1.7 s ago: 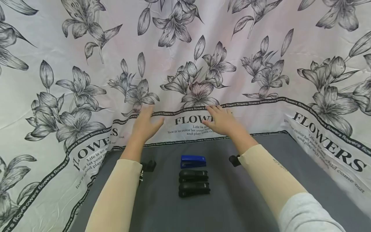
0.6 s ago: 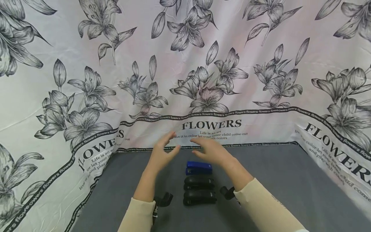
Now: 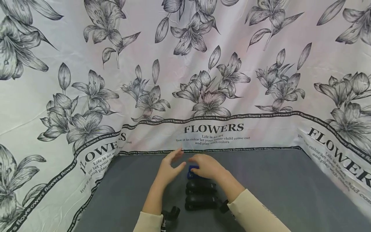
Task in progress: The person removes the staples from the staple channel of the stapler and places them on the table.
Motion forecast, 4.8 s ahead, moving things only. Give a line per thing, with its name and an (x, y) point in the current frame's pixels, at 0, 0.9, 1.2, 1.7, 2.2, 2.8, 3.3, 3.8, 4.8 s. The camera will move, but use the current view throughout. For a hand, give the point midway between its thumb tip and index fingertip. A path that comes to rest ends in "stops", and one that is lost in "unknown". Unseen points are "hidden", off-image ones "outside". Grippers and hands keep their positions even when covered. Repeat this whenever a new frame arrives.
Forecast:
blue stapler: (194, 171) (192, 171) (192, 171) (192, 171) (193, 170) (199, 173) (201, 173) (203, 173) (207, 173)
left hand: (187, 155) (191, 171) (193, 175) stops
right hand: (193, 165) (195, 170) (194, 170) (194, 171) (194, 170) (197, 163) (200, 160) (208, 157) (223, 156)

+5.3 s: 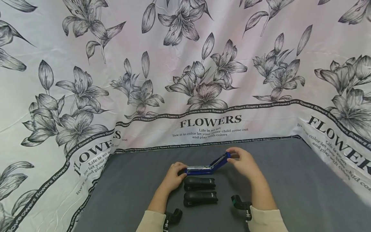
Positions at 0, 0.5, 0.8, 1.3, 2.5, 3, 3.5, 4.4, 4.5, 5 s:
blue stapler: (208, 169) (209, 169) (210, 169) (210, 169) (205, 170) (200, 171) stops
right hand: (230, 154) (236, 160) (237, 162) (238, 160) (210, 152) (202, 163) (204, 169) (204, 169) (204, 168) (202, 165)

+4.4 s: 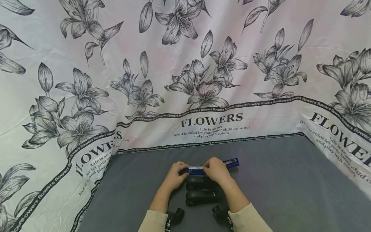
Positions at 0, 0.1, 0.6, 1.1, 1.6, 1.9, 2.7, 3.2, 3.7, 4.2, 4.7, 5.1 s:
blue stapler: (201, 170) (200, 171) (200, 171) (199, 171) (205, 170) (207, 169) (211, 169) stops
strip of silver staples: hidden (199, 167) (198, 166) (198, 166) (202, 160) (207, 156) (222, 151) (233, 150) (242, 153) (249, 159) (250, 167) (250, 168)
right hand: (206, 168) (205, 167) (203, 164) (202, 163) (208, 158) (213, 154) (228, 148) (239, 148) (247, 151) (255, 158) (256, 164) (256, 165)

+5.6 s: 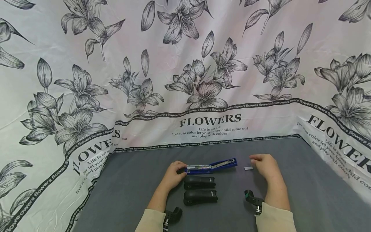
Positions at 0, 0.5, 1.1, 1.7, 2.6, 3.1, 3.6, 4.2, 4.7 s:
blue stapler: (210, 169) (211, 169) (210, 169) (205, 170) (196, 170) (195, 170) (218, 166) stops
right hand: (253, 158) (244, 150) (227, 148) (204, 158) (200, 168) (199, 169) (195, 165) stops

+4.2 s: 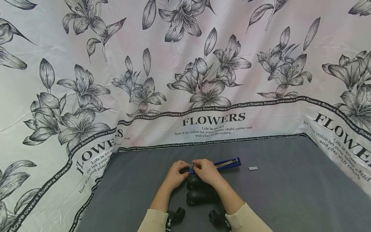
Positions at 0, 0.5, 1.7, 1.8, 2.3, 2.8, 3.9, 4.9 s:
blue stapler: (219, 166) (219, 166) (211, 169) (211, 169) stops
strip of silver staples: (192, 166) (193, 166) (204, 151) (207, 150) (216, 146) (227, 146) (255, 150) (267, 167)
right hand: (195, 164) (196, 163) (210, 150) (213, 148) (223, 145) (233, 143) (262, 148) (275, 164)

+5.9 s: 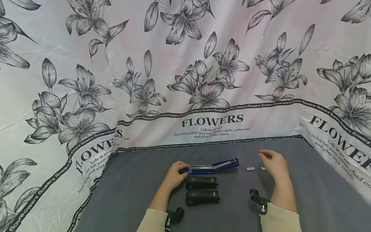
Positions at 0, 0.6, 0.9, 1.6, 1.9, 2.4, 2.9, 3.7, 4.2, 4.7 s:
blue stapler: (212, 169) (212, 169) (211, 169) (204, 169) (216, 167) (212, 168) (217, 168) stops
black stapler: (202, 183) (202, 183) (202, 183) (202, 183) (202, 183) (188, 183) (189, 184) (189, 183) (198, 182) (203, 183)
left hand: (192, 169) (192, 169) (192, 169) (192, 169) (193, 168) (192, 169) (190, 180) (193, 184) stops
right hand: (262, 152) (244, 144) (232, 145) (198, 167) (191, 178) (191, 181) (192, 181) (191, 182) (195, 174) (208, 167)

